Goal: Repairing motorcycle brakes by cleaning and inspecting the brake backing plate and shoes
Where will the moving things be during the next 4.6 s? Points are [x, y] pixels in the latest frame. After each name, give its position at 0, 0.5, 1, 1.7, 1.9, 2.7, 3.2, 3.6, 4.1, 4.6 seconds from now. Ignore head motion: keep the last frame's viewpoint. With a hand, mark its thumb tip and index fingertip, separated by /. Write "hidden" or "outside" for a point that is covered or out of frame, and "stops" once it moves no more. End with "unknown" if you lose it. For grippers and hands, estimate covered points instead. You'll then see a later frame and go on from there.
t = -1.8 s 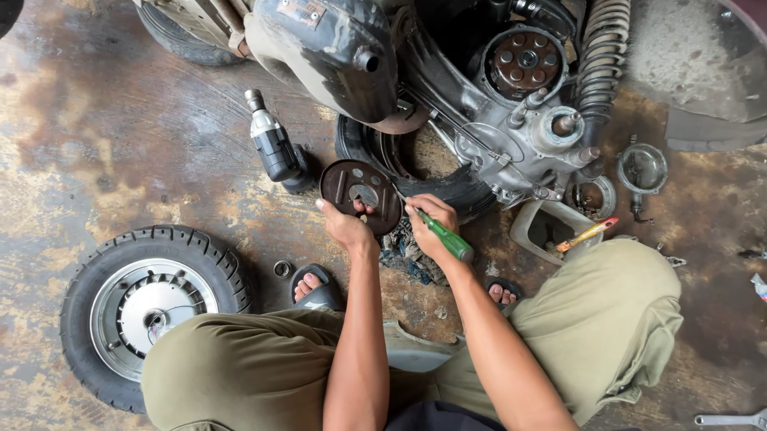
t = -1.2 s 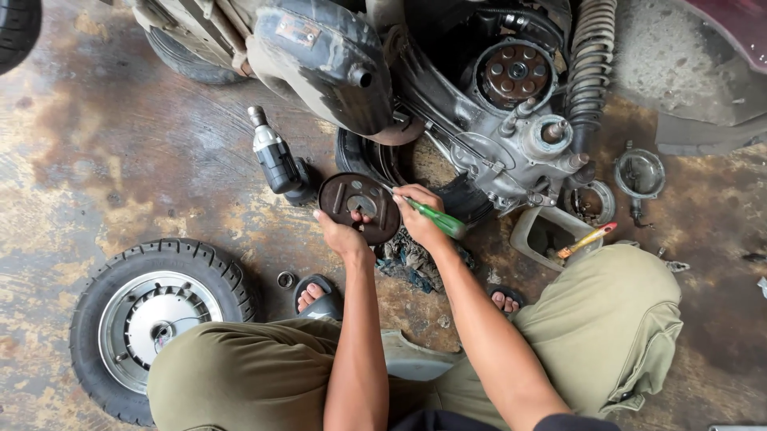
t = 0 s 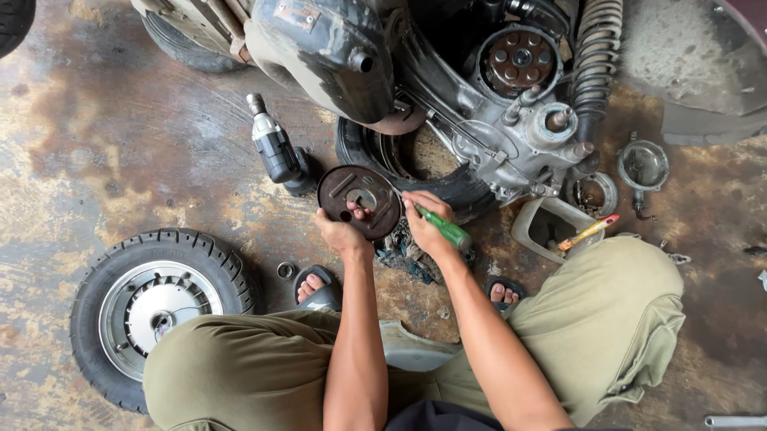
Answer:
round brown brake backing plate: [360, 201] [357, 202] [356, 204] [359, 207] [358, 206] [358, 206] [360, 205] [346, 184] [403, 193] [370, 184]
long green-handled screwdriver: [427, 215] [426, 218] [428, 210] [432, 207] [426, 197] [426, 191] [428, 182] [451, 212] [463, 214] [467, 216]
left hand: [316, 205]/[346, 200] [315, 205]/[343, 200] [315, 205]/[342, 200] [318, 204]/[347, 199] [317, 205]/[344, 202] [316, 204]/[344, 200] [315, 199]/[349, 199] [316, 189]/[355, 196] [424, 220]/[421, 192] [330, 188]/[366, 188]
right hand: [407, 202]/[401, 195] [404, 205]/[397, 199] [404, 200]/[398, 196] [406, 198]/[398, 195] [400, 191]/[393, 188] [400, 190]/[392, 186] [395, 179]/[389, 171] [427, 203]/[422, 198] [449, 206]/[443, 203] [445, 206]/[438, 203]

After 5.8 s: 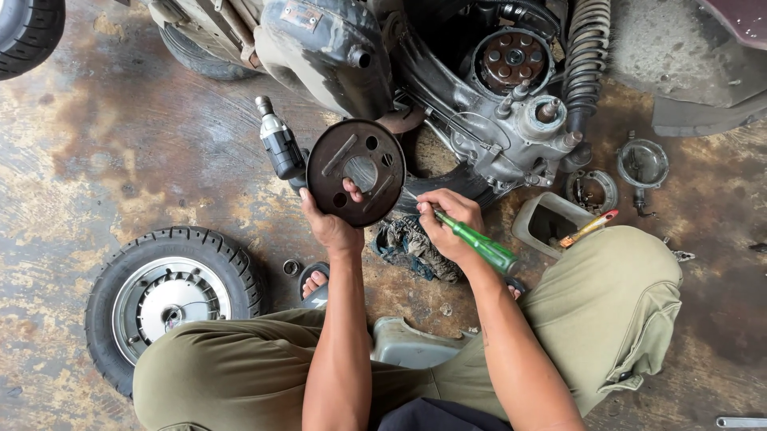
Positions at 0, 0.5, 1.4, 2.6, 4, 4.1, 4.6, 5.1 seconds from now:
round brown brake backing plate: [356, 172] [356, 171] [354, 168] [354, 167] [316, 168] [315, 168] [331, 170] [335, 165]
dirty blue-grey rag: [415, 249] [415, 249] [415, 249] [415, 249] [415, 249] [415, 249] [423, 247] [404, 234]
left hand: [290, 188]/[337, 180] [293, 187]/[336, 174] [285, 182]/[339, 178] [289, 193]/[339, 183] [274, 196]/[307, 181] [275, 198]/[307, 182] [275, 188]/[323, 178] [270, 193]/[315, 178]
right hand: [424, 202]/[416, 201] [422, 206]/[410, 205] [425, 199]/[414, 198] [405, 221]/[395, 221] [395, 274]/[399, 277] [395, 278]/[399, 277] [402, 242]/[408, 236] [437, 207]/[445, 206]

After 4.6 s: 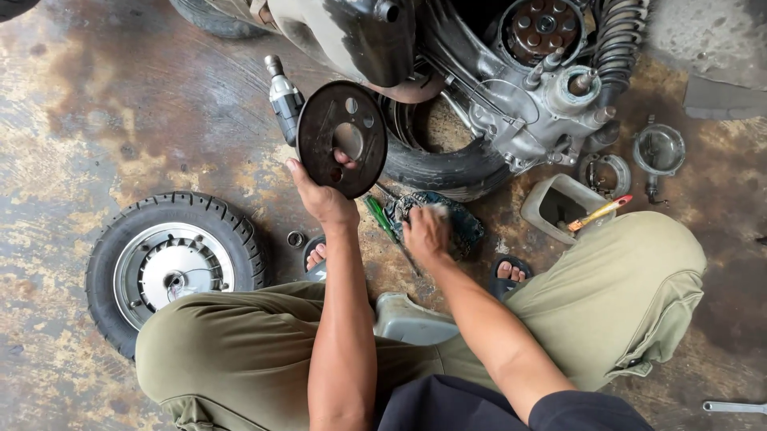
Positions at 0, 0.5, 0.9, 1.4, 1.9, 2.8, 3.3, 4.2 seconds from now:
round brown brake backing plate: [343, 140] [348, 135] [360, 132] [367, 140] [374, 146] [376, 150] [401, 137] [414, 166]
dirty blue-grey rag: [440, 223] [447, 193] [461, 178] [474, 177] [447, 177] [460, 180] [438, 192] [447, 236]
left hand: [284, 157]/[334, 149] [279, 161]/[327, 147] [290, 155]/[350, 150] [290, 151]/[333, 141] [302, 146]/[346, 143] [299, 148]/[345, 142] [396, 167]/[404, 141] [452, 202]/[438, 173]
right hand: [407, 221]/[414, 215] [448, 186]/[456, 185] [445, 174]/[459, 149] [453, 181]/[458, 169] [419, 197]/[412, 186] [458, 173]/[471, 171] [455, 188]/[447, 186] [451, 220]/[454, 224]

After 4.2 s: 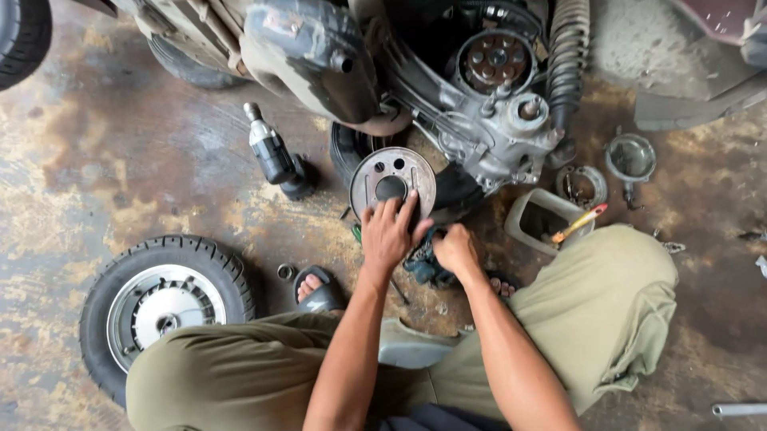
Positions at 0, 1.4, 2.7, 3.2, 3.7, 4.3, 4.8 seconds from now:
round brown brake backing plate: [392, 189] [404, 184] [408, 188] [382, 195] [382, 195] [378, 192] [379, 190]
left hand: [432, 221]/[416, 194] [368, 195]/[354, 174] [418, 249]/[409, 201] [316, 191]/[361, 182] [301, 177]/[355, 189] [291, 178]/[348, 191] [295, 177]/[347, 192]
right hand: [437, 238]/[441, 241] [451, 177]/[453, 170] [460, 170]/[459, 163] [456, 159]/[431, 163] [442, 171]/[434, 195] [440, 170]/[438, 195] [438, 169]/[424, 185]

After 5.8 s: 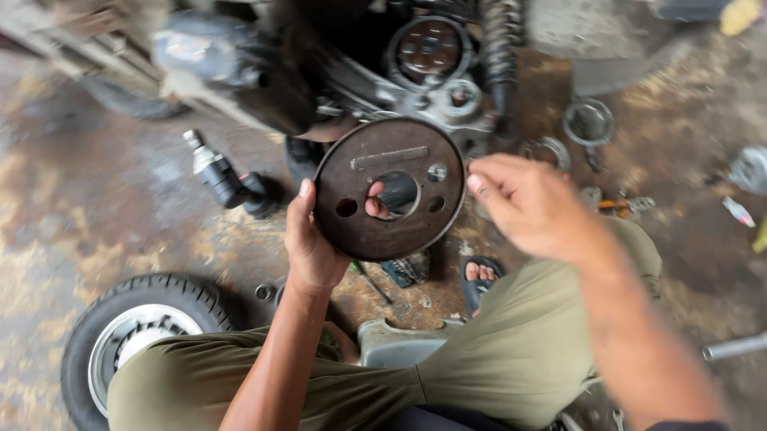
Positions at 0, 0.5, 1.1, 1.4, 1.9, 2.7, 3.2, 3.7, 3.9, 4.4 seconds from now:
round brown brake backing plate: [389, 189] [534, 194] [512, 189] [504, 186] [501, 182] [493, 178] [485, 180] [488, 188] stops
yellow brush with red tip: [554, 204] [554, 204] [510, 218] [506, 223] [514, 238] [515, 239] [507, 240] [521, 221] [507, 233] [520, 225]
left hand: [296, 177]/[363, 174] [513, 175]/[525, 197] [494, 170]/[502, 191] [484, 165]/[498, 190] [479, 167]/[495, 192] [466, 164]/[487, 182] [462, 160]/[473, 179] [469, 173]/[484, 198] stops
right hand: [479, 183]/[465, 186] [573, 199]/[582, 172] [505, 222]/[513, 217] [504, 231]/[512, 219] [519, 237]/[521, 235] [520, 240]/[519, 238] [513, 240]/[512, 236] [524, 221]/[524, 216] [509, 233]/[509, 228] [520, 226]/[521, 218]

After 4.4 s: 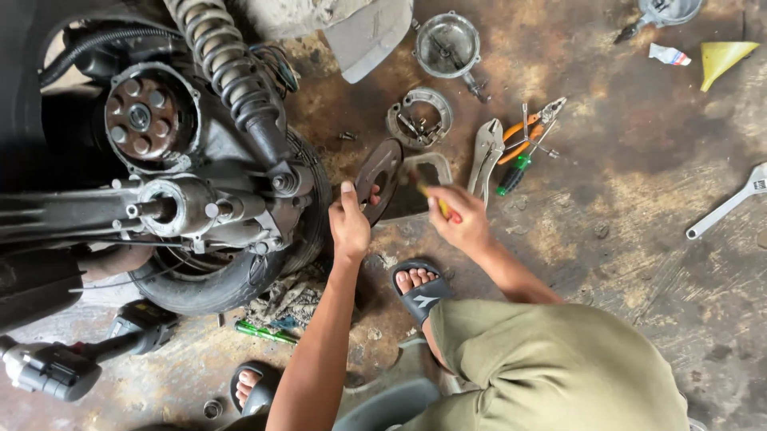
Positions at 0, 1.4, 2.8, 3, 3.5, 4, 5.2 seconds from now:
round brown brake backing plate: [376, 183] [368, 184] [377, 189] [379, 187] [380, 175] [391, 171] [376, 176]
yellow brush with red tip: [433, 196] [435, 203] [438, 189] [434, 195] [438, 178] [445, 172] [457, 187]
left hand: [346, 185]/[380, 193] [333, 183]/[373, 197] [340, 180]/[377, 192] [341, 178]/[377, 190] [347, 168]/[381, 181] [360, 164]/[389, 179] [336, 169]/[374, 184]
right hand: [431, 198]/[426, 192] [440, 215]/[434, 200] [446, 193]/[442, 186] [443, 201]/[437, 192] [447, 187]/[447, 183] [453, 182]/[448, 170] [464, 195]/[464, 185]

